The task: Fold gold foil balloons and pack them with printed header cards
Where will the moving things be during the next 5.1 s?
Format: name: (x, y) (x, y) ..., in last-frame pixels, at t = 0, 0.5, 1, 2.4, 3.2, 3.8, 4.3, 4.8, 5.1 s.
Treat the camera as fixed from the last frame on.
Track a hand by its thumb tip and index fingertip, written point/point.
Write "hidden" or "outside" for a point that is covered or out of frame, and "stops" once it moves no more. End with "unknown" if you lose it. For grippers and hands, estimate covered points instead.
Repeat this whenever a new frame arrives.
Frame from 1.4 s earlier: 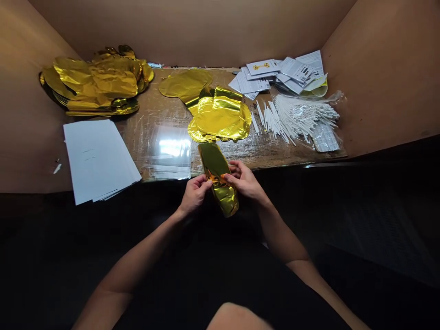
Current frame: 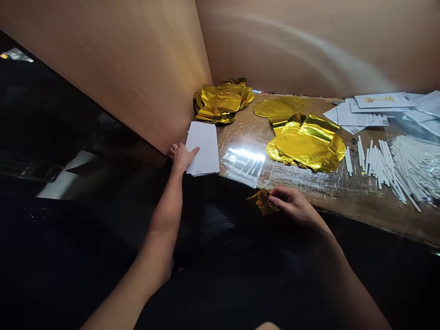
gold foil balloon: (265, 201) (245, 182) (275, 210) hidden hidden hidden hidden hidden hidden
white printed header card: (203, 148) (209, 140) (264, 197) (266, 178) (266, 187) (258, 189) (278, 192) (276, 200) (267, 204)
clear plastic bag: hidden hidden hidden hidden hidden hidden (248, 161) (237, 144) (237, 143)
white plastic straw: hidden hidden hidden (311, 172) (413, 219) (355, 163) hidden hidden hidden
left hand: (201, 149)/(191, 145) (209, 156)/(204, 156) unknown
right hand: (270, 197)/(271, 203) (254, 179)/(255, 182) (275, 195)/(278, 200) (310, 179)/(311, 183) (378, 212)/(377, 212) (359, 177)/(351, 174) (289, 194)/(282, 190) (288, 199)/(279, 195) (284, 198)/(270, 195)

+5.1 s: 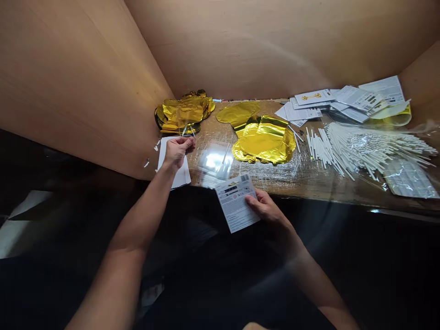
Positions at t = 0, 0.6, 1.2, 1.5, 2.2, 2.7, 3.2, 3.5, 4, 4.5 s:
white printed header card: (237, 204) (235, 191) (239, 195) (248, 188) (263, 184) (268, 169) (268, 167) (267, 172) (263, 186) (344, 73)
clear plastic bag: (201, 152) (217, 171) (233, 178) (250, 186) (266, 184) (271, 169) (269, 166) (268, 172) (265, 185) (345, 73)
left hand: (197, 136)/(192, 141) (224, 168)/(227, 164) (236, 179)/(236, 175) (247, 169)/(244, 165) (266, 204)/(271, 192) (268, 179)/(269, 180) (265, 177)/(270, 177) (265, 185)/(264, 186) (262, 199)/(262, 199) (238, 161)/(243, 163)
right hand: (246, 195)/(238, 195) (242, 183)/(237, 186) (246, 190)/(249, 174) (258, 201)/(256, 199) (269, 201)/(267, 209) (272, 189)/(266, 187) (259, 185)/(257, 186) (287, 204)/(289, 196) (273, 195)/(279, 197) (274, 132)/(279, 130)

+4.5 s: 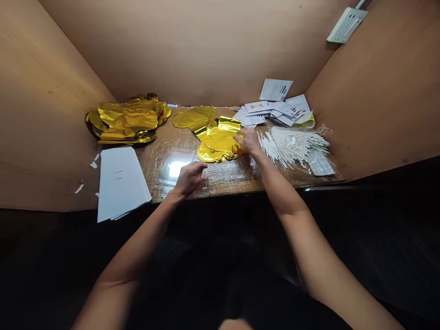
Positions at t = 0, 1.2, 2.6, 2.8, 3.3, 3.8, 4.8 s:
white printed header card: (276, 90) (274, 104) stops
gold foil balloon: (219, 142) (231, 130) (224, 129) (222, 177) (226, 173) (229, 165) (226, 178)
left hand: (204, 168)/(209, 169) (221, 126)/(218, 126) (215, 185)/(223, 188) (222, 215)/(230, 201) (219, 156)/(228, 149) (213, 179)/(216, 168) (226, 190)/(228, 178)
right hand: (233, 136)/(237, 135) (233, 118)/(232, 122) (250, 179)/(245, 182) (246, 200)/(245, 204) (249, 192)/(249, 198) (230, 149)/(235, 151) (234, 176)/(236, 181)

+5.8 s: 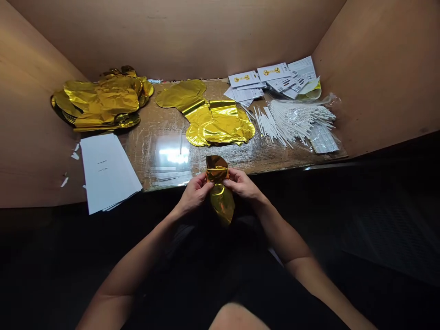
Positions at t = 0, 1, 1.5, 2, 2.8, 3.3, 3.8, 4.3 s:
gold foil balloon: (220, 187) (209, 196) (195, 196) (158, 190) hidden hidden hidden hidden
white printed header card: (108, 171) (108, 171) (108, 171) (94, 164) (208, 208) (215, 195) (217, 189) (185, 210)
clear plastic bag: hidden hidden hidden hidden hidden (171, 160) (160, 155) (163, 177)
left hand: (217, 182)/(219, 178) (211, 199)/(211, 200) (106, 172)/(79, 174) (105, 176)/(100, 170) (202, 185)/(197, 193) (200, 169)/(193, 178) (150, 145)/(139, 148) (146, 165)/(150, 172)
right hand: (221, 182)/(220, 177) (214, 189)/(214, 189) (199, 191)/(205, 192) (169, 184)/(177, 185) (201, 192)/(208, 191) (218, 186)/(213, 186) (222, 183)/(216, 180) (187, 200)/(183, 202)

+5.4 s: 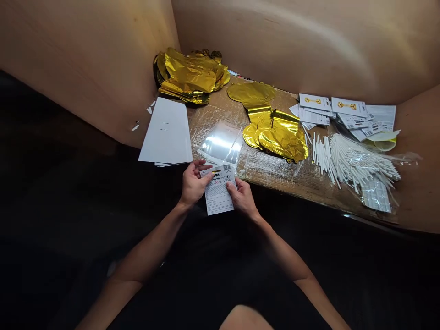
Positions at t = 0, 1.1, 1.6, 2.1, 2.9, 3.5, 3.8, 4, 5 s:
white printed header card: (219, 189) (219, 197) (213, 189) (203, 179) (214, 181) (221, 177) (245, 175) (255, 178) (276, 173)
clear plastic bag: (210, 171) (204, 179) (210, 179) (203, 177) (215, 180) (222, 176) (248, 174) (259, 178) (278, 175)
white plastic straw: (237, 138) (237, 138) (237, 138) (238, 149) (233, 178) (246, 180) hidden hidden hidden
left hand: (216, 173)/(206, 163) (201, 171)/(201, 175) (206, 174)/(201, 170) (191, 161)/(191, 158) (203, 163)/(197, 160) (214, 160)/(203, 157) (251, 176)/(242, 169) (261, 192)/(254, 182) (273, 188)/(275, 179)
right hand: (227, 181)/(223, 181) (223, 186)/(221, 190) (220, 179)/(220, 178) (240, 146)/(242, 145) (241, 193)/(247, 194) (243, 177)/(244, 180) (251, 190)/(249, 188) (263, 192)/(258, 194) (275, 196)/(270, 202)

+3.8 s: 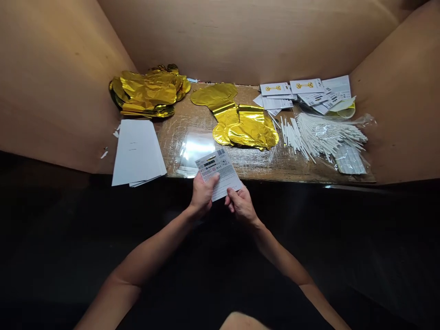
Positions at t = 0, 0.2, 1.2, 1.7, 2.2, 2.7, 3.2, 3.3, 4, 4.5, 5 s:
white printed header card: (219, 174) (230, 175) (249, 165) (253, 157) (253, 157) (253, 156) (251, 161) (252, 160) (284, 126) (327, 83) (327, 83)
clear plastic bag: (219, 172) (230, 174) (249, 167) (253, 157) (253, 157) (253, 156) (251, 161) (252, 160) (284, 126) (327, 83) (327, 83)
gold foil balloon: (245, 127) (245, 127) (245, 127) (245, 127) (245, 127) (245, 127) (245, 127) (245, 127) (245, 127) (249, 125) (255, 108)
left hand: (222, 174)/(215, 169) (238, 186)/(231, 179) (250, 179)/(249, 170) unknown
right hand: (226, 187)/(227, 185) (239, 186)/(238, 188) (254, 186)/(253, 194) (250, 176)/(244, 177) (253, 170)/(248, 170) (246, 170)/(243, 170) unknown

